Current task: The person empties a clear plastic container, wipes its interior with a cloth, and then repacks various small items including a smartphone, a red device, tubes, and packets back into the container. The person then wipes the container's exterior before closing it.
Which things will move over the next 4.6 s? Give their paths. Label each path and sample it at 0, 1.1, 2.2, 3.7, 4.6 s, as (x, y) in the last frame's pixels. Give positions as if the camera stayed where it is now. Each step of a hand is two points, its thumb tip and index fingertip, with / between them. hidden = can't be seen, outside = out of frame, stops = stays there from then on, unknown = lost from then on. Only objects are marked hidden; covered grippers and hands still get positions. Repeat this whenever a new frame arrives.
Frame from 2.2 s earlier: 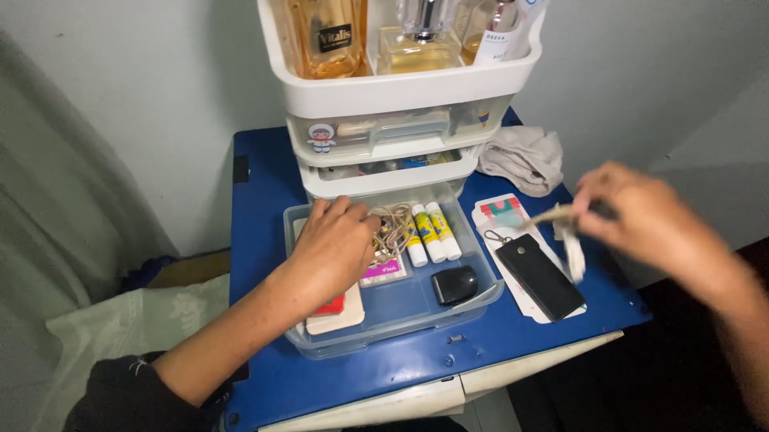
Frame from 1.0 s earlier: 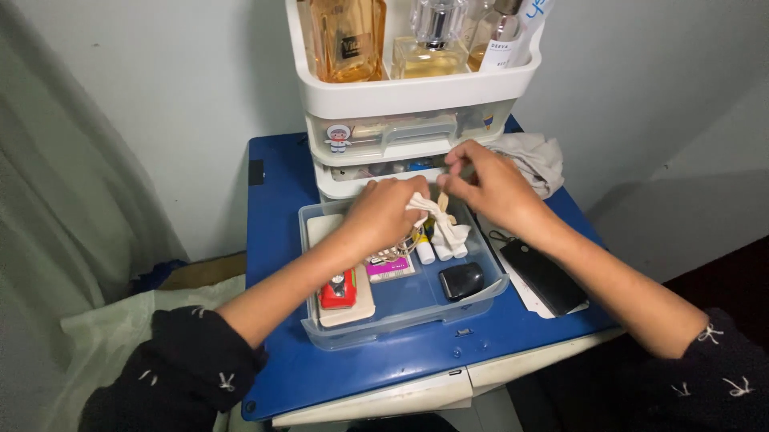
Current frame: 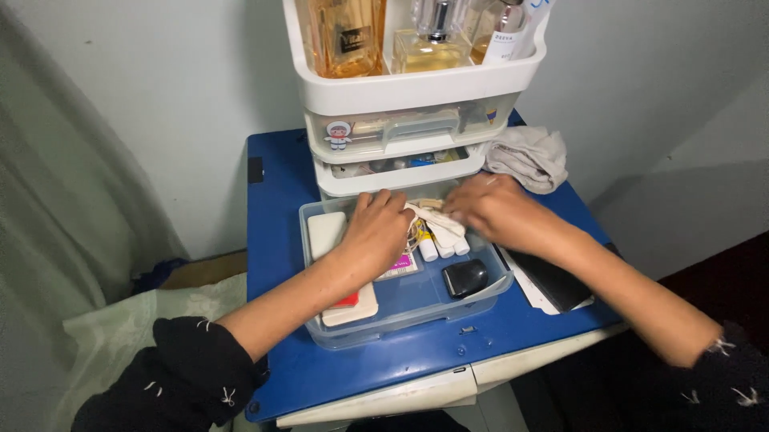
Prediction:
black leather key pouch: (552, 280) (437, 258) (413, 290) hidden hidden
white packet with pink and teal print: (526, 276) (526, 276) (534, 255) (417, 274) (421, 278)
left hand: (402, 231)/(406, 221) (364, 226)/(385, 218) (388, 290)/(385, 281) (323, 255)/(342, 239) (333, 273)/(332, 249)
right hand: (451, 219)/(448, 218) (446, 289)/(409, 223) (523, 214)/(515, 198) (402, 263)/(386, 245) (475, 256)/(461, 235)

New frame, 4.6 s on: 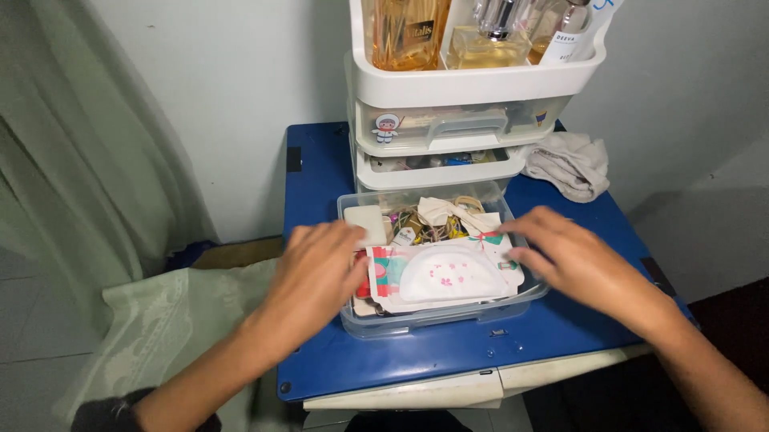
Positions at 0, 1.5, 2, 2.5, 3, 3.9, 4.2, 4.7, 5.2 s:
light grey cloth: (567, 164) (598, 196) (396, 362) (466, 337) (601, 262) (542, 250) (596, 255) (347, 235) (325, 224)
clear plastic drawer container: (437, 260) (437, 260) (450, 279) (447, 270) (447, 260) (448, 267) (459, 266) (462, 286) (424, 277)
left hand: (367, 261)/(367, 238) (382, 315)/(382, 294) (351, 333)/(380, 327) (366, 319)/(378, 318) (502, 328)/(489, 288) (525, 306)/(535, 297) (531, 323)/(530, 302) (352, 326)/(371, 312) (357, 326)/(347, 331)
right hand: (512, 254)/(497, 233) (628, 192)/(614, 173) (401, 385)/(369, 375) (463, 343)/(437, 340) (616, 283)/(585, 265) (528, 233)/(514, 226) (584, 227)/(562, 211) (386, 218)/(340, 212) (336, 221)/(344, 216)

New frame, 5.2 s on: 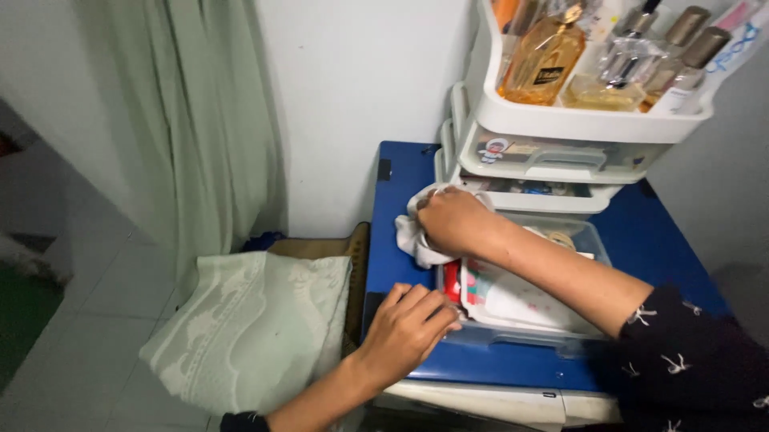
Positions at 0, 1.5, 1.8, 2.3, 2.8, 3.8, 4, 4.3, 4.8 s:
light grey cloth: (427, 226) (551, 215) (482, 201) (593, 202) (628, 248) (687, 250) stops
clear plastic drawer container: (523, 286) (502, 284) (497, 279) (503, 281) (505, 281) (526, 278) (526, 278) (528, 278) (557, 256)
left hand: (459, 317)/(448, 320) (421, 260)/(402, 223) (418, 259)/(406, 215) (420, 263)/(405, 209) (432, 271)/(415, 227) (439, 272)/(416, 245) (442, 278)/(416, 251) (447, 278)/(443, 249) (465, 260)/(461, 227)
right hand: (431, 226)/(436, 224) (576, 227)/(554, 192) (458, 261)/(451, 202) (593, 233)/(570, 187) (659, 296)/(628, 266) (574, 254)/(555, 242) (616, 287)/(604, 266) (613, 291)/(598, 258) (645, 274)/(634, 238)

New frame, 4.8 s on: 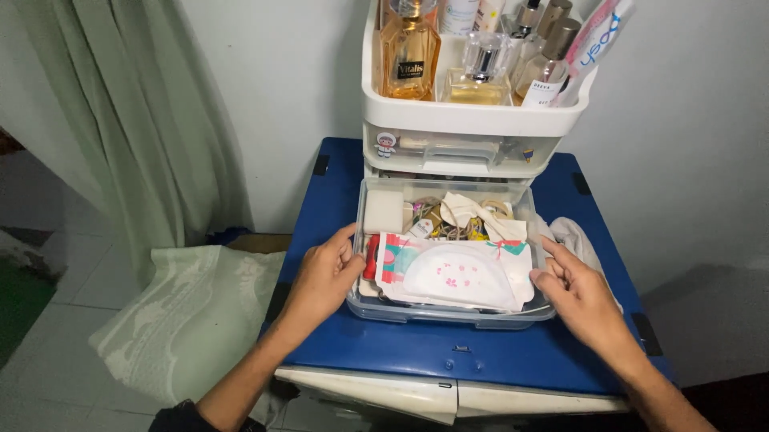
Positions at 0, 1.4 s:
clear plastic drawer container: (451, 253) (452, 212)
left hand: (358, 256)/(362, 224) (374, 168)/(365, 170)
right hand: (536, 273)/(534, 236) (536, 188)/(533, 185)

